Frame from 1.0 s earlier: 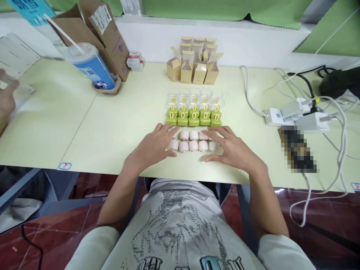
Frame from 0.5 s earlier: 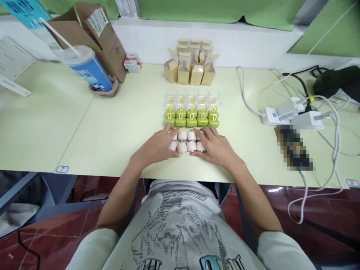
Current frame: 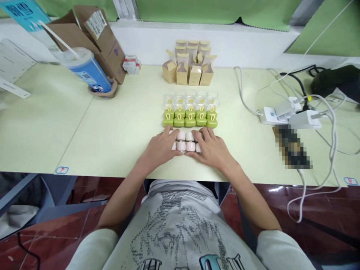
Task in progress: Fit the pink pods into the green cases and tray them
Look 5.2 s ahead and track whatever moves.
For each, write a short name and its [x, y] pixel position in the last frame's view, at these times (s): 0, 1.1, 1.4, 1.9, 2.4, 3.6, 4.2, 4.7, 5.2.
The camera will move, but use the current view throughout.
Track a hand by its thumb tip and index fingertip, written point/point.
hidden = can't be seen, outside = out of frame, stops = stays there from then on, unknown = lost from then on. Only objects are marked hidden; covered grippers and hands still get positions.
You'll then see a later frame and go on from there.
pink pod: [181, 136] [181, 136] [181, 138] [183, 140] [184, 143] hidden hidden [182, 141] [182, 141]
pink pod: [191, 146] [190, 148] [191, 148] [190, 149] [191, 152] stops
left hand: [178, 152]/[178, 135] [179, 156]/[181, 130] [189, 161]/[187, 129] [191, 156]/[187, 134] [191, 161]/[188, 138] [202, 162]/[204, 142] [192, 143]/[200, 140] [166, 139]/[172, 139] [175, 153]/[178, 150]
right hand: [185, 152]/[192, 133] [189, 156]/[193, 129] [188, 155]/[191, 129] [185, 155]/[190, 134] [185, 159]/[190, 138] [203, 159]/[204, 148] [203, 157]/[200, 148] [206, 157]/[206, 146] [201, 143]/[197, 144]

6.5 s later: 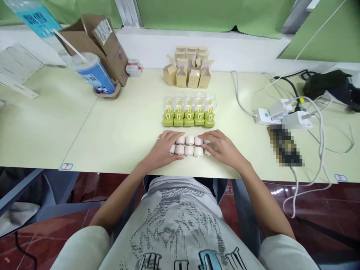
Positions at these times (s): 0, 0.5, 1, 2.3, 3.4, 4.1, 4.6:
pink pod: [172, 149] [172, 150] hidden [171, 149] [219, 115] [221, 108] [217, 49]
green case with ring: [168, 122] [168, 122] [168, 122] [168, 122] [170, 122] [155, 134] [195, 69]
left hand: [185, 158]/[185, 134] [186, 156]/[185, 137] [193, 155]/[192, 137] [171, 155]/[173, 145] [172, 124]/[174, 120] [153, 130]/[158, 130] [202, 79]/[202, 66]
right hand: [202, 144]/[197, 139] [200, 145]/[196, 136] [198, 155]/[200, 131] [211, 154]/[205, 149] [216, 115]/[217, 107] [216, 113]/[221, 101] [212, 42]/[218, 36]

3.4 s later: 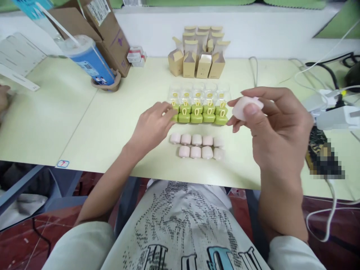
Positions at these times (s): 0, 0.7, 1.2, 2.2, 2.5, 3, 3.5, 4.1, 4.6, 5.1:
pink pod: [246, 108] [246, 99] outside outside [231, 28] [226, 38] [217, 49] [197, 116] [202, 121] [203, 122]
green case with ring: [174, 118] [157, 131] [209, 47] [216, 55] [207, 55] [208, 56] [209, 64] [201, 116] [202, 118] [203, 120]
left hand: [177, 120]/[179, 115] [155, 127]/[161, 127] [219, 59]/[220, 41] [226, 66]/[228, 35] [218, 72]/[217, 35] [221, 74]/[217, 40] [220, 51]/[214, 41] [207, 121]/[202, 108] [210, 134]/[204, 119] [209, 133]/[207, 119]
right hand: [240, 108]/[241, 97] [236, 106]/[245, 90] outside [249, 16]/outside [218, 50]/[217, 18] [206, 52]/[210, 34] [200, 63]/[208, 48] [201, 126]/[208, 116] [209, 131]/[208, 126] [210, 131]/[206, 126]

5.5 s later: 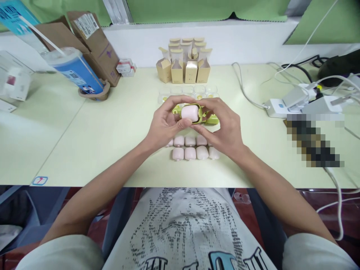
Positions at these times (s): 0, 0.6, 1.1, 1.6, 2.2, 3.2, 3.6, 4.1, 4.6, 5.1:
pink pod: [190, 113] [194, 111] [197, 114] [197, 118] [196, 116] hidden hidden hidden hidden hidden
green case with ring: [192, 114] [194, 112] [197, 113] [197, 113] [198, 114] [162, 103] [161, 111] stops
left hand: [190, 126]/[195, 102] [186, 117]/[190, 103] [189, 124]/[196, 103] [190, 123]/[196, 108] [185, 115]/[189, 108] [156, 111]/[153, 106] [154, 116]/[156, 107] [156, 114]/[158, 111] [159, 115]/[159, 110] [158, 113]/[158, 110]
right hand: [190, 126]/[193, 104] [189, 124]/[201, 103] [192, 128]/[204, 105] [194, 126]/[201, 109] [195, 126]/[203, 109] [163, 110]/[166, 100] [165, 115]/[162, 109] [164, 109]/[163, 111] [164, 105]/[163, 109] [165, 94]/[162, 99]

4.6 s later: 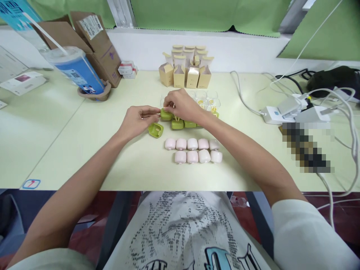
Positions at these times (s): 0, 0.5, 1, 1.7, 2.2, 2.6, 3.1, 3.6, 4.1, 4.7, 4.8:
pink pod: [170, 143] [170, 143] [170, 143] [168, 142] [191, 120] [186, 128] [185, 129] [182, 125] [184, 129] [185, 133] [185, 132]
green case with ring: [156, 130] [156, 130] [155, 131] [154, 128] [176, 129] [174, 130] [174, 130] [181, 121] [182, 126] [184, 132] [184, 132]
left hand: [162, 117]/[161, 113] [161, 115]/[160, 112] [154, 137]/[162, 126] [157, 135]/[157, 123] [188, 135]/[183, 119] [184, 135]/[184, 119] [187, 138]/[184, 119] [188, 136]/[185, 120] [190, 137]/[186, 125] [195, 146]/[185, 128] [195, 147]/[185, 127]
right hand: [167, 108]/[165, 112] [169, 98]/[165, 102] [213, 133]/[209, 136] [167, 144]/[166, 139] [191, 130]/[195, 116] [183, 136]/[181, 120] [184, 134]/[180, 120] [184, 134]/[186, 122] [192, 135]/[189, 130] [191, 140]/[190, 135] [192, 140]/[191, 135]

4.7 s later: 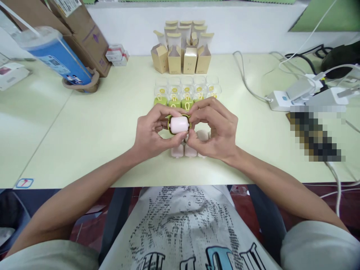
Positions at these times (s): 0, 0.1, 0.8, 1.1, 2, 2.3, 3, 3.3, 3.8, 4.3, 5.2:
pink pod: [179, 124] [180, 124] [189, 105] [183, 109] hidden hidden hidden hidden [158, 124] [161, 122] [162, 119]
green case with ring: [179, 124] [179, 124] [193, 109] [189, 110] [159, 115] [159, 112] [159, 115] [159, 115] [157, 118] [160, 115] [161, 113]
left hand: [191, 139]/[179, 119] [191, 140]/[180, 118] [186, 130]/[186, 112] [181, 130]/[180, 96] [139, 103]/[142, 101] [142, 107]/[147, 105] [144, 109]/[150, 106] [150, 107]/[152, 106] [158, 110]/[156, 114] [165, 115]/[163, 110] [161, 116]/[163, 113]
right hand: [187, 132]/[186, 126] [188, 132]/[187, 126] [186, 119]/[192, 98] [186, 121]/[188, 99] [164, 117]/[156, 109] [164, 115]/[157, 109] [171, 92]/[166, 93] [177, 95]/[169, 99] [173, 93]/[167, 99] [175, 92]/[168, 99] [174, 97]/[170, 96]

